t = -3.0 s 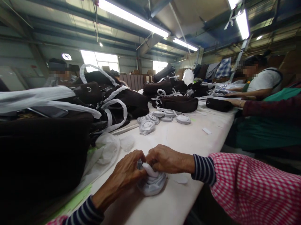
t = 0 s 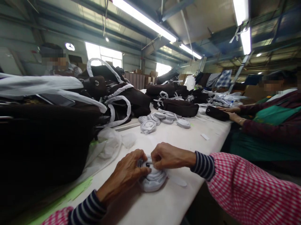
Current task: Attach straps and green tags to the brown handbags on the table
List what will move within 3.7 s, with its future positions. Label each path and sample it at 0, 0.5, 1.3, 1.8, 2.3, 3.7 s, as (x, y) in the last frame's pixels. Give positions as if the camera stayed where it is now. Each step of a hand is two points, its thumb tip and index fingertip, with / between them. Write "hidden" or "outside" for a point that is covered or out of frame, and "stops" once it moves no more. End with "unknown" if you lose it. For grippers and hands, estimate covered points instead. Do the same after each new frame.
coiled white-wrapped strap: (152, 176) (150, 177) (148, 177) (149, 173) (151, 171) (165, 151)
brown handbag with wrapped handles: (46, 144) (46, 144) (46, 144) (46, 144) (46, 144) outside
left hand: (148, 166)/(146, 163) (150, 169)/(148, 165) (148, 192)/(152, 177) (144, 186)/(147, 179) (148, 197)/(152, 167) (43, 175)/(58, 164)
right hand: (158, 166)/(154, 167) (154, 174)/(151, 169) (147, 173)/(142, 167) (155, 179)/(152, 178) (155, 190)/(149, 167) (124, 153)/(122, 149)

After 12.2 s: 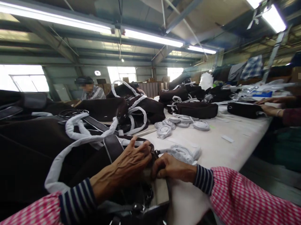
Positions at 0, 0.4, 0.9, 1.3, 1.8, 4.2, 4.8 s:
brown handbag with wrapped handles: (121, 187) (128, 194) (126, 197) (127, 197) (127, 193) (129, 175) (129, 172)
left hand: (144, 168)/(152, 159) (150, 177)/(158, 160) (147, 173)/(151, 159) (147, 173)/(151, 158) (149, 176)/(152, 163) (152, 177)/(152, 178) (151, 183)/(152, 183)
right hand: (162, 180)/(153, 181) (170, 178)/(164, 179) (150, 164)/(149, 163) (153, 163)/(151, 161) (159, 167)/(160, 171) (186, 118)/(189, 121) (202, 134)/(204, 136)

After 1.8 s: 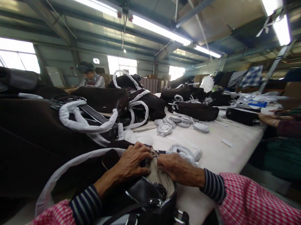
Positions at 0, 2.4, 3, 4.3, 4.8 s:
brown handbag with wrapped handles: (125, 191) (135, 174) (150, 170) hidden hidden
left hand: (148, 173)/(153, 161) (153, 175)/(153, 176) (151, 182)/(153, 182) unknown
right hand: (160, 166)/(160, 170) (192, 119)/(194, 122) (205, 136)/(206, 138) (195, 134)/(195, 129) (186, 142)/(186, 144)

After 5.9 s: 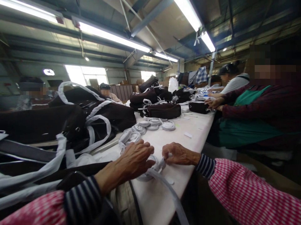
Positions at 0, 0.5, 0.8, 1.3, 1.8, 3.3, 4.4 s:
coiled white-wrapped strap: (150, 167) (153, 167) (154, 168) (158, 164) (155, 167) (154, 170) (154, 167)
left hand: (151, 166)/(151, 160) (160, 169)/(159, 163) (162, 169)/(160, 164) (156, 172)/(165, 163) (158, 166)/(160, 163) (159, 168)/(160, 169) (154, 154)/(154, 160)
right hand: (168, 161)/(167, 162) (163, 168)/(166, 171) (163, 171)/(165, 169) (171, 167)/(172, 166) (167, 163)/(169, 161) (166, 169)/(164, 164) (159, 165)/(160, 166)

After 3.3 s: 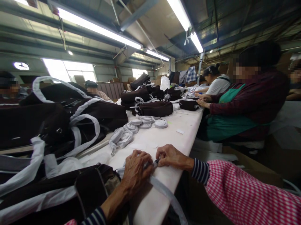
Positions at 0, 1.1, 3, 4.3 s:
brown handbag with wrapped handles: (75, 199) (75, 199) outside outside
left hand: (153, 165)/(154, 166) (147, 151)/(147, 157) outside (113, 218)/(111, 220)
right hand: (159, 166)/(158, 161) (152, 162)/(153, 163) (116, 198)/(116, 203) (120, 215)/(129, 215)

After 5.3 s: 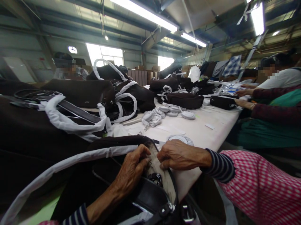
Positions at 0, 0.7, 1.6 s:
brown handbag with wrapped handles: (120, 184) (121, 184) (119, 176)
right hand: (163, 167)/(168, 168) (166, 162)/(169, 166) (154, 165)/(159, 166)

